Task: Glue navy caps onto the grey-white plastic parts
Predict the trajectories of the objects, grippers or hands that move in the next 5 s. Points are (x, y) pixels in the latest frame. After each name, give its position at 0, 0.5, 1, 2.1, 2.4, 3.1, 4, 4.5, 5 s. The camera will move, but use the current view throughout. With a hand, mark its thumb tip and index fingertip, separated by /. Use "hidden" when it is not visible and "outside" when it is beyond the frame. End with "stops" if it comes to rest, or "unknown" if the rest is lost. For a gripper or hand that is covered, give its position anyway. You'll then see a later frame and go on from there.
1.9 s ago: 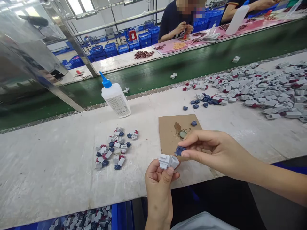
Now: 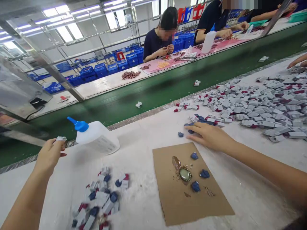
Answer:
grey-white plastic part: (61, 139) outside outside outside outside outside hidden hidden hidden
navy cap: (191, 131) (194, 176) (189, 189) outside outside outside hidden hidden hidden
grey-white plastic part: (197, 83) (197, 83) (197, 83) (197, 83) (197, 83) (197, 83) (197, 83) (146, 102) (149, 102)
left hand: (59, 139)/(64, 141) outside/(150, 218) outside outside/(149, 223) outside/(153, 221) outside (134, 193)/(129, 172) (151, 107)/(148, 103) (151, 102)/(147, 100)
right hand: (189, 134)/(186, 130) (198, 179)/(190, 179) (196, 194)/(186, 187) outside outside outside (216, 137)/(212, 128) (207, 132)/(205, 124) (206, 129)/(199, 128)

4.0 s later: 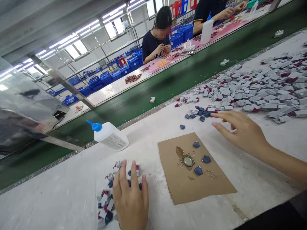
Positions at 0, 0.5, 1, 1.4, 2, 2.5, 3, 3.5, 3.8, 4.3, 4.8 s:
grey-white plastic part: (153, 100) (148, 101) (150, 101) (165, 146) (155, 185) (160, 189) (159, 187) (152, 166) (151, 163) (156, 180) (158, 183)
navy cap: hidden hidden hidden hidden (213, 124) (212, 126) (211, 128) (210, 130) (216, 132) (220, 135) (213, 143)
left hand: (143, 175)/(138, 159) (153, 105)/(150, 102) (152, 100)/(149, 99) (168, 149)/(163, 134) (161, 182)/(155, 172) (155, 189)/(153, 178) (159, 188)/(154, 192) (157, 174)/(147, 158) (157, 166)/(154, 157) (152, 167)/(158, 166) (162, 187)/(159, 181)
right hand: (214, 123)/(210, 116) (207, 121)/(205, 114) (206, 118)/(200, 119) (208, 121)/(203, 122) (217, 126)/(209, 124) (207, 131)/(203, 128) (206, 137)/(209, 138) (205, 135)/(207, 134) (213, 137)/(210, 137) (208, 141)/(207, 140) (205, 144)/(202, 141)

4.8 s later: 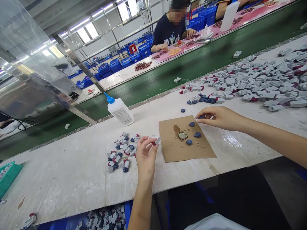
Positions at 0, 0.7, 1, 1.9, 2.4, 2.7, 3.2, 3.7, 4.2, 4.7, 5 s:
grey-white plastic part: (154, 141) (160, 149) (158, 149) (160, 152) (167, 156) (169, 157) (170, 158) (148, 150) hidden hidden hidden
navy cap: (205, 119) (192, 126) (188, 126) (182, 135) (176, 147) (176, 150) (178, 156) (153, 151) (147, 149) stops
grey-white plastic part: (177, 79) (177, 79) (177, 79) (177, 79) (177, 79) (177, 79) (177, 79) (177, 79) (176, 90) (174, 103) (173, 112)
left hand: (157, 144)/(156, 140) (161, 150)/(156, 147) (162, 150)/(155, 145) (163, 152)/(163, 150) (173, 157)/(172, 156) (174, 159)/(174, 158) (175, 160)/(177, 160) (151, 155)/(148, 146) (141, 98)/(134, 92) (148, 87)/(148, 90) (172, 107)/(174, 109)
right hand: (198, 120)/(196, 120) (190, 130)/(186, 127) (187, 128)/(184, 129) (182, 134)/(184, 136) (175, 150)/(176, 149) (175, 154)/(178, 152) (178, 164)/(185, 157) (206, 114)/(198, 118) (219, 104)/(223, 96) (216, 98)/(215, 92) (209, 106)/(208, 104)

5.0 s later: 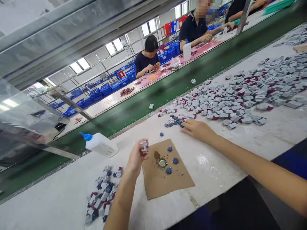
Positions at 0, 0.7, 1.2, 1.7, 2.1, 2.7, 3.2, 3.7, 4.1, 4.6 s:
grey-white plastic part: (144, 147) (132, 196) (143, 192) (140, 195) (141, 200) (137, 194) (137, 194) (134, 197) (132, 205) (134, 203)
navy cap: (182, 125) (181, 132) (165, 153) (156, 163) (147, 170) (148, 168) (161, 160) (157, 167) (147, 191) (146, 191)
left hand: (144, 141)/(148, 141) (132, 185)/(136, 184) (140, 185)/(143, 180) (142, 193)/(137, 184) (157, 202)/(154, 196) (146, 190)/(144, 184) (149, 190)/(146, 185) (150, 193)/(146, 189) (151, 201)/(145, 196) (150, 199)/(144, 198)
right hand: (183, 129)/(182, 126) (178, 136)/(177, 137) (165, 155)/(160, 155) (157, 165)/(154, 164) (147, 170)/(149, 165) (148, 170)/(148, 162) (161, 162)/(157, 159) (159, 168)/(157, 168) (148, 192)/(145, 190) (147, 193)/(142, 195)

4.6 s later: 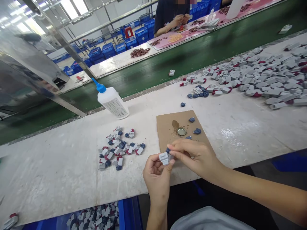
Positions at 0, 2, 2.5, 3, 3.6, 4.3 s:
grey-white plastic part: hidden hidden hidden hidden (130, 146) (147, 149)
navy cap: hidden hidden hidden (185, 97) (182, 127) (178, 130)

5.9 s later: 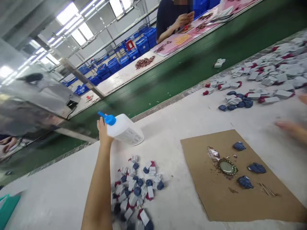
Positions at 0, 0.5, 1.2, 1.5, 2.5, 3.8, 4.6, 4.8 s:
grey-white plastic part: hidden (96, 136) (190, 193) (202, 200) (221, 217) hidden hidden hidden
navy cap: hidden (225, 108) (236, 155) (228, 174) outside hidden hidden hidden
grey-white plastic part: (220, 63) (220, 63) (220, 63) (220, 63) (220, 63) (160, 102) outside outside
navy cap: hidden hidden hidden hidden hidden (238, 107) (265, 228) outside

